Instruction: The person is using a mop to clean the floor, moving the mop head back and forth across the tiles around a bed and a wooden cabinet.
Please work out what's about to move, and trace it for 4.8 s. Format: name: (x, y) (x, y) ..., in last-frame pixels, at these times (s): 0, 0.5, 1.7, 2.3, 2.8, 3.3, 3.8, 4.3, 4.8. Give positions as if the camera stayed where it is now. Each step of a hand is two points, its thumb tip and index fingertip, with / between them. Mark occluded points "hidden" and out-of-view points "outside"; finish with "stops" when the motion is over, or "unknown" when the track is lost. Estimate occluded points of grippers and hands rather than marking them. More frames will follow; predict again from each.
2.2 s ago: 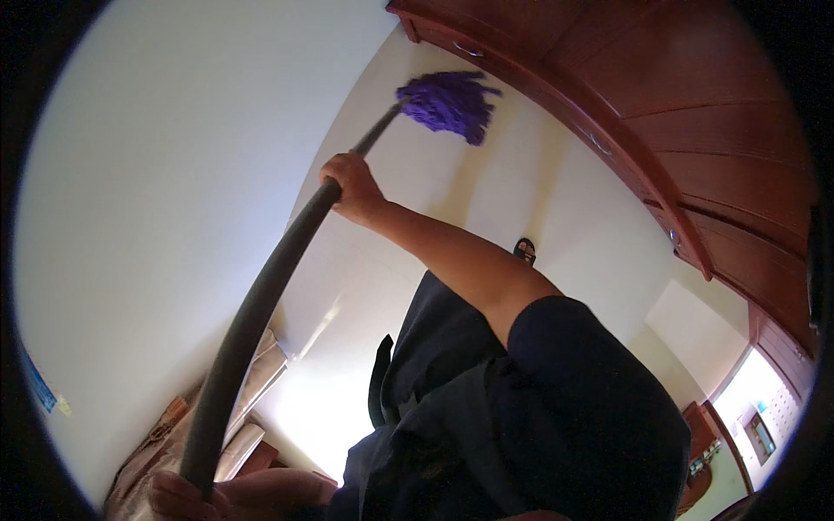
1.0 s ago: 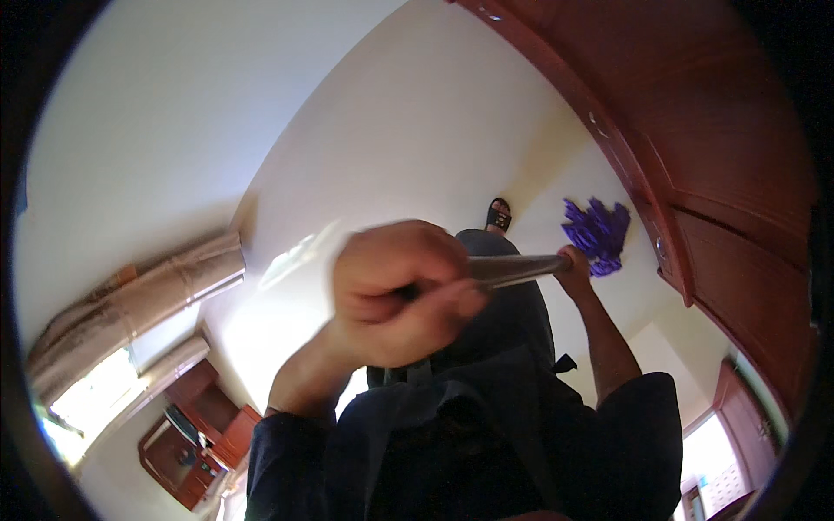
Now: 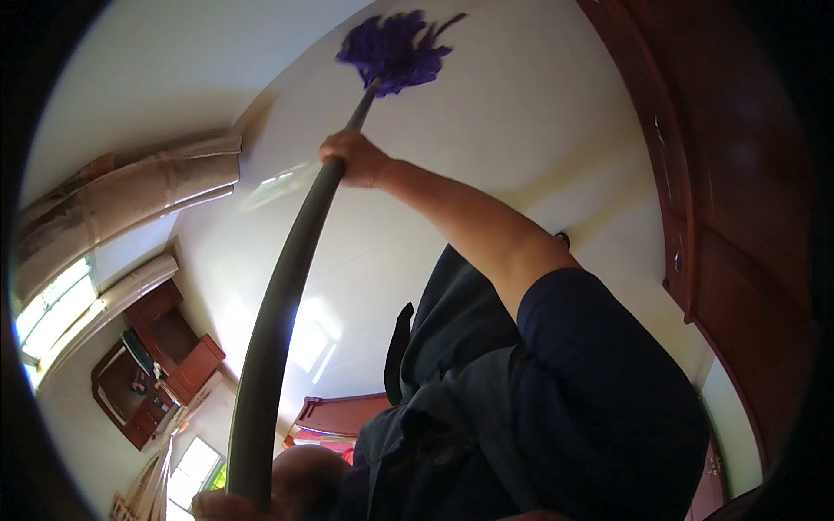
mop with grey handle and purple strip head: (326, 185) (554, 300) (651, 197) (713, 325) (666, 353) (628, 361) (572, 394) (639, 421) (642, 399)
right hand: (327, 169)/(328, 167) (479, 275)/(487, 264) (566, 142)/(566, 137) (663, 278)/(671, 276) (633, 329)/(638, 329) (582, 278)/(588, 279) (530, 312)/(534, 310) (607, 366)/(613, 364) (625, 353)/(629, 354)

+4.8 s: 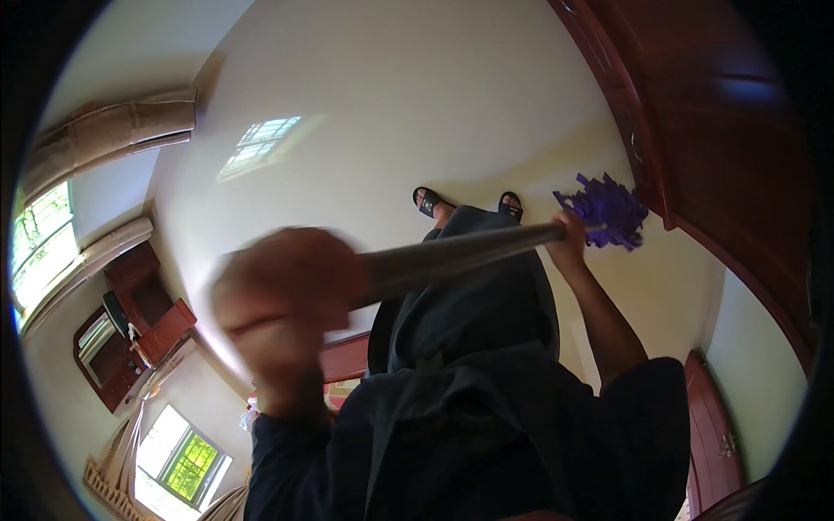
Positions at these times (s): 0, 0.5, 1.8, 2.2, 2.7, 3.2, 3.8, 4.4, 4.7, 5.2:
mop with grey handle and purple strip head: (537, 234) (256, 189) (471, 256) (423, 249) (203, 260) (187, 259) (199, 294) (258, 308) (245, 360) (281, 377)
left hand: (305, 343)/(311, 335) (158, 506)/(156, 487) (335, 456)/(338, 445) (281, 379)/(289, 380) (151, 426)/(158, 419) (167, 366)/(181, 367) (157, 460)/(164, 460) (224, 428)/(232, 426) (261, 486)/(271, 479) outside
right hand: (546, 225)/(554, 227) (301, 163)/(303, 160) (521, 188)/(520, 181) (498, 199)/(493, 183) (283, 200)/(278, 195) (231, 237)/(224, 237) (279, 257)/(270, 252) (321, 233)/(314, 227) (278, 313)/(273, 313) (315, 336)/(311, 334)

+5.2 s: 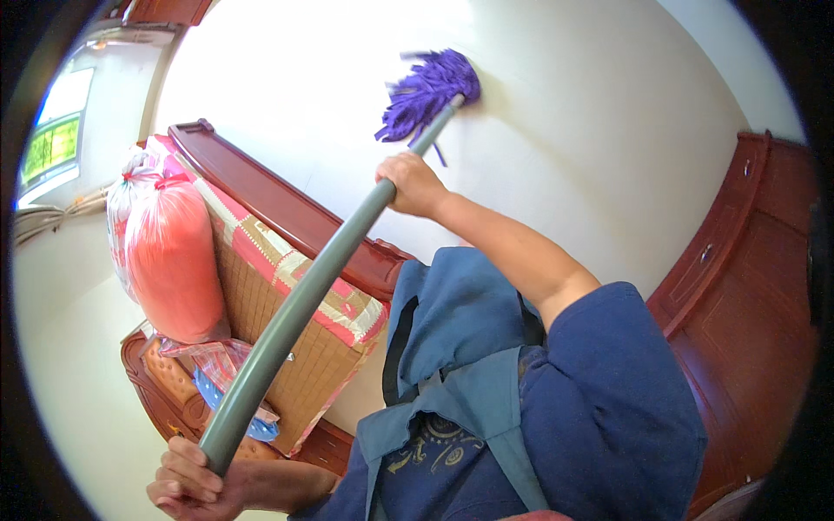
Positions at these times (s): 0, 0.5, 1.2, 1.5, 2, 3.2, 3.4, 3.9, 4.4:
mop with grey handle and purple strip head: (375, 203) (614, 349) (454, 277) (360, 245) (408, 344) (300, 283) (276, 289) (302, 348) (476, 325)
left hand: (154, 500)/(171, 490) outside (283, 490)/(295, 480) (352, 473)/(350, 470) outside (216, 471)/(233, 471) (240, 469)/(256, 468) outside outside
right hand: (384, 189)/(384, 184) (593, 301)/(599, 299) (466, 215)/(470, 212) (373, 206)/(371, 203) (416, 295)/(414, 290) (333, 242)/(330, 239) (301, 253)/(298, 251) (315, 320)/(311, 317) (432, 296)/(438, 289)

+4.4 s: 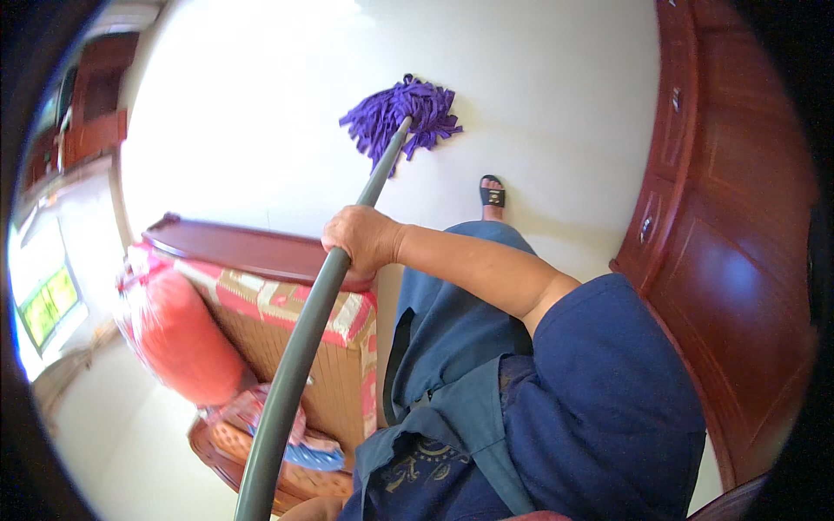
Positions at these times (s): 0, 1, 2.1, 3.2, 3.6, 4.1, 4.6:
mop with grey handle and purple strip head: (332, 274) (623, 314) (372, 176) (561, 291) (586, 243) (636, 206) (653, 160)
right hand: (340, 265)/(343, 256) (581, 257)/(589, 263) (371, 158)/(372, 154) (549, 247)/(555, 249) (560, 206)/(564, 206) (617, 177)/(620, 166) (618, 172)/(620, 167)

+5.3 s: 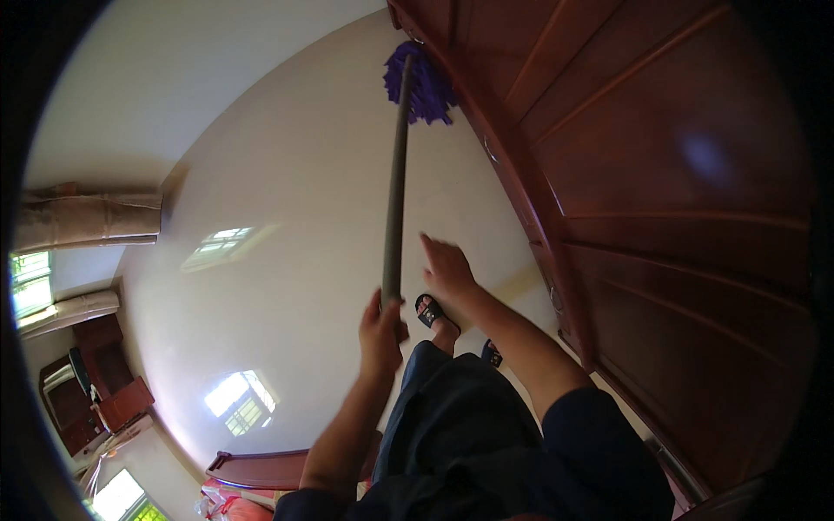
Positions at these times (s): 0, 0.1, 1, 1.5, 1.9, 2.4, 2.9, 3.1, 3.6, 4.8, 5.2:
mop with grey handle and purple strip head: (396, 195) (375, 162) (431, 369) (464, 460) (419, 484) (260, 466) (313, 505) outside (459, 513) outside outside
left hand: (391, 301)/(388, 288) (375, 250)/(376, 242) outside/(392, 519) outside outside outside outside outside outside outside outside
right hand: (428, 266)/(427, 235) (451, 307)/(454, 277) (435, 326)/(417, 307) (443, 403)/(450, 398) (444, 409)/(447, 405) (282, 407)/(281, 403) (320, 458)/(319, 455) (389, 472)/(389, 468) (487, 446)/(488, 445) (320, 518)/(318, 516) (409, 508)/(405, 507)

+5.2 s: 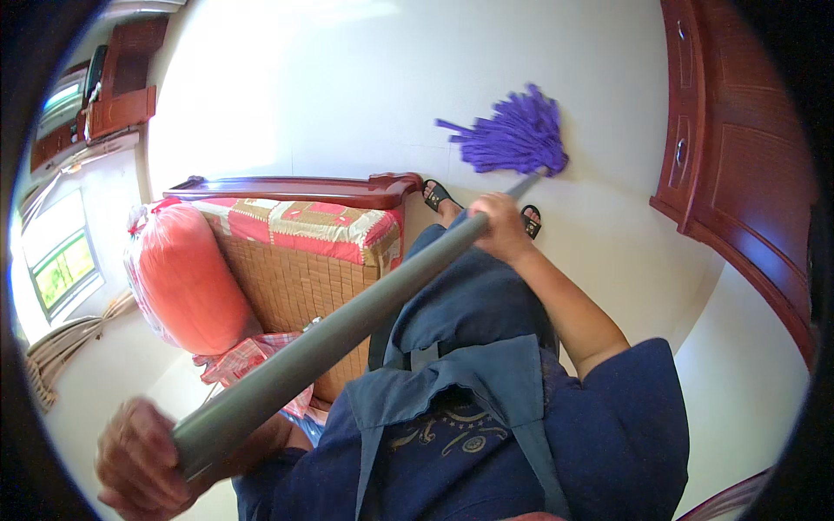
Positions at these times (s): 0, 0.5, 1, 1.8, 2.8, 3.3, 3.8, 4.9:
mop with grey handle and purple strip head: (463, 236) (455, 206) (227, 209) (359, 283) (512, 371) (400, 417) (425, 445) (482, 471)
left hand: (111, 500)/(154, 513) (165, 326)/(184, 343) (145, 444)/(156, 450) outside outside outside outside outside
right hand: (471, 227)/(474, 216) (493, 209)/(499, 199) (266, 201)/(265, 195) (361, 265)/(358, 255) (504, 306)/(511, 299) (403, 367)/(404, 364) (445, 371)/(442, 371) (488, 436)/(485, 440)

